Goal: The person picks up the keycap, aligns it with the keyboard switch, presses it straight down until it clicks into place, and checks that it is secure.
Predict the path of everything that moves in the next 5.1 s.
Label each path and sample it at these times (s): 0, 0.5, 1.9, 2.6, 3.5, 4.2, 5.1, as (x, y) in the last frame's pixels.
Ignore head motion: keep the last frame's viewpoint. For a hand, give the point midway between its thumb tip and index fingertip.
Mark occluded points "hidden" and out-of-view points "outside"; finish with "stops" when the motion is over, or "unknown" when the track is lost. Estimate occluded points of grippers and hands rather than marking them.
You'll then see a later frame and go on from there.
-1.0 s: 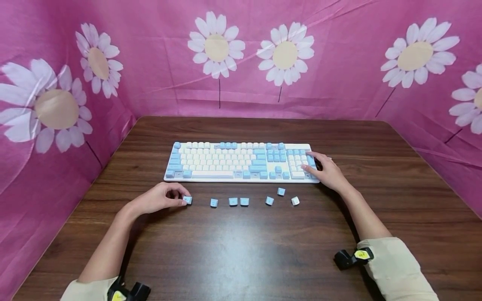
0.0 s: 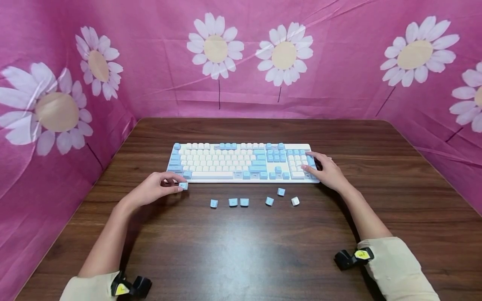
light blue keycap: (184, 186) (180, 177) stops
left hand: (187, 187) (183, 178) (179, 173) stops

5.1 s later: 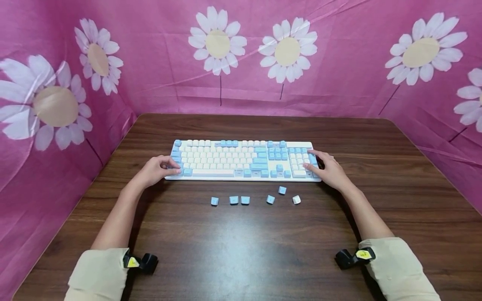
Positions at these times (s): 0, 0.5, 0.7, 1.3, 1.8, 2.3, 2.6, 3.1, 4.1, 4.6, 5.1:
left hand: (181, 171) (181, 171) (181, 171) (182, 171) (180, 173) (180, 173) (180, 172) (188, 168) (216, 195) (220, 204) (220, 205)

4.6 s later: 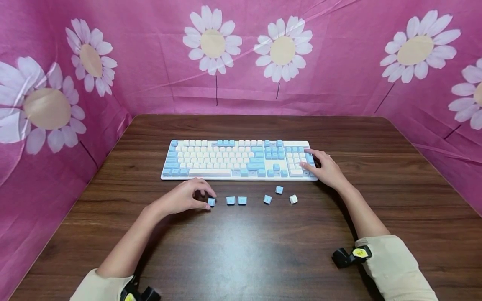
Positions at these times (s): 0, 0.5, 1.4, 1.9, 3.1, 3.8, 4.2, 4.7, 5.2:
small light blue keycap: (211, 201) (212, 202) (210, 193) (210, 180) (212, 152) (211, 141) stops
left hand: (217, 205) (217, 206) (214, 196) (214, 182) (216, 153) (215, 141) stops

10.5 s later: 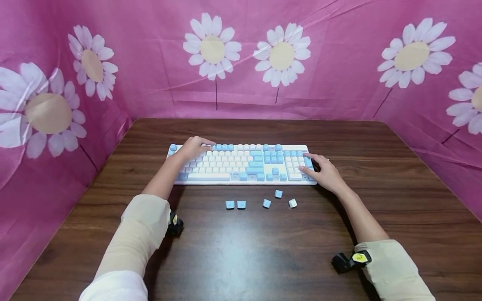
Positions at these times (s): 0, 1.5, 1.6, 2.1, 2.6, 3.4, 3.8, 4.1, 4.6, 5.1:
left hand: (218, 146) (171, 156) stops
right hand: (308, 161) (309, 161) (309, 161) (309, 160) (309, 161) (309, 158) (301, 155) (286, 160) (257, 179) (238, 195)

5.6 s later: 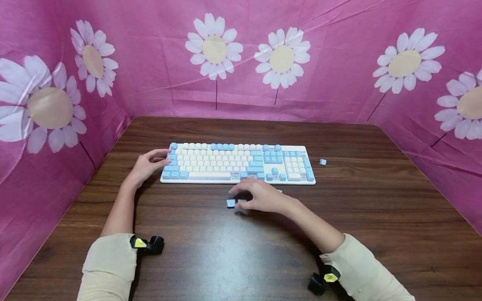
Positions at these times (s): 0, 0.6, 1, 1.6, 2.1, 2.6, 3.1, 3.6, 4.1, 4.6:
wide light blue keycap: (230, 203) (231, 202) (230, 202) (229, 198) (231, 188) (232, 182) (234, 178) (235, 175) stops
right hand: (236, 201) (233, 205) (234, 204) (233, 201) (234, 190) (235, 184) (237, 180) (238, 177) stops

